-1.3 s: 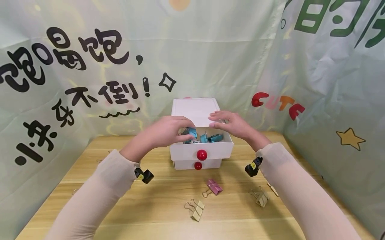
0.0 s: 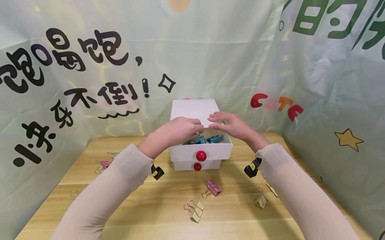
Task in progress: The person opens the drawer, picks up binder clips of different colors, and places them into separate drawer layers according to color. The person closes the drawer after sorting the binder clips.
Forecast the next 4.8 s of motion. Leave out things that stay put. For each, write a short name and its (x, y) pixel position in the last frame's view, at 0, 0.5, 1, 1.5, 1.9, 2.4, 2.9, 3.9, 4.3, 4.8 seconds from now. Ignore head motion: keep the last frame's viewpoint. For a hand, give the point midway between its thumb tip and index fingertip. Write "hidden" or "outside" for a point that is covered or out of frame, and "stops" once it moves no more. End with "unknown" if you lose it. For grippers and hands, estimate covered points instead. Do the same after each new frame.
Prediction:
left hand: (204, 136) (207, 133) (203, 146) (202, 153) (204, 166) (205, 168) (207, 162) (208, 153) (207, 153) (204, 147)

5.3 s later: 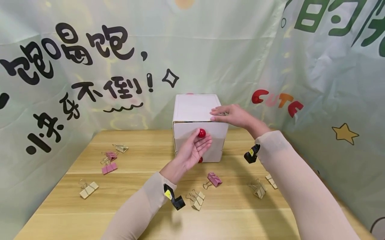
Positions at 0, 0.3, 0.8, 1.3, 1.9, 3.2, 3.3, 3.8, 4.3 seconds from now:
white middle drawer with red knob: (200, 145) (200, 145) (200, 145) (200, 145) (201, 145) (202, 155) stops
left hand: (206, 131) (206, 128) (205, 138) (204, 149) (206, 146) (209, 171) (209, 174) (209, 187) (205, 202)

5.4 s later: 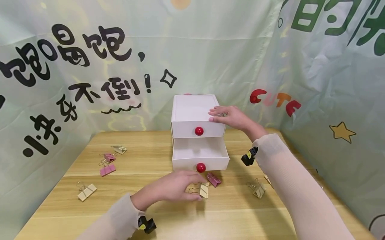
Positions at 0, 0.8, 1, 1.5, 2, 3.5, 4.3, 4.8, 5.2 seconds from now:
yellow binder clip: (203, 191) (204, 156) (201, 150) (198, 147) (195, 153) stops
left hand: (207, 191) (207, 158) (205, 153) (201, 150) (200, 151) (148, 157) (112, 169) (97, 184) (93, 191)

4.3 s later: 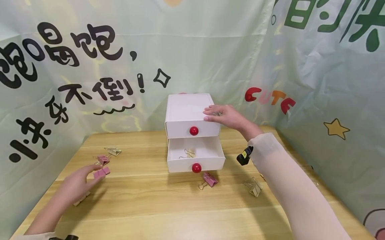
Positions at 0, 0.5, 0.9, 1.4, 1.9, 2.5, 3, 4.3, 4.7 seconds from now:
yellow binder clip: (81, 198) (81, 198) (81, 196) (81, 196) (81, 200) (101, 185) (121, 171) (175, 147) (184, 148)
left hand: (105, 172) (90, 187) (86, 195) (87, 197) (86, 202) (105, 186) (126, 172) (179, 148) (188, 150)

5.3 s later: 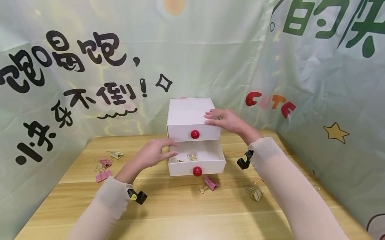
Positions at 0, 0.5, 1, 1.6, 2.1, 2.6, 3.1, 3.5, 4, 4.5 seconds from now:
yellow binder clip: (117, 155) (117, 155) (117, 155) (117, 155) (118, 153) (121, 151) (129, 144) (136, 141) (154, 141) (176, 147)
left hand: (180, 151) (158, 148) (139, 148) (121, 149) (119, 154) (121, 151) (130, 145) (139, 142) (156, 143) (177, 149)

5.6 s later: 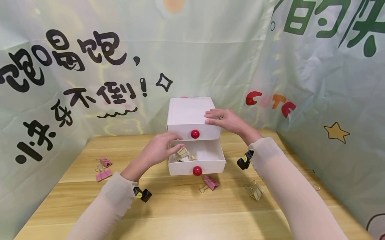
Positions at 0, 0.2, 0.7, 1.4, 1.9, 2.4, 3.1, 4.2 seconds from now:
left hand: (186, 144) (184, 139) (180, 125) (183, 117) (185, 119) stops
right hand: (208, 119) (208, 119) (208, 119) (208, 119) (208, 119) (212, 121) (233, 138) (253, 185)

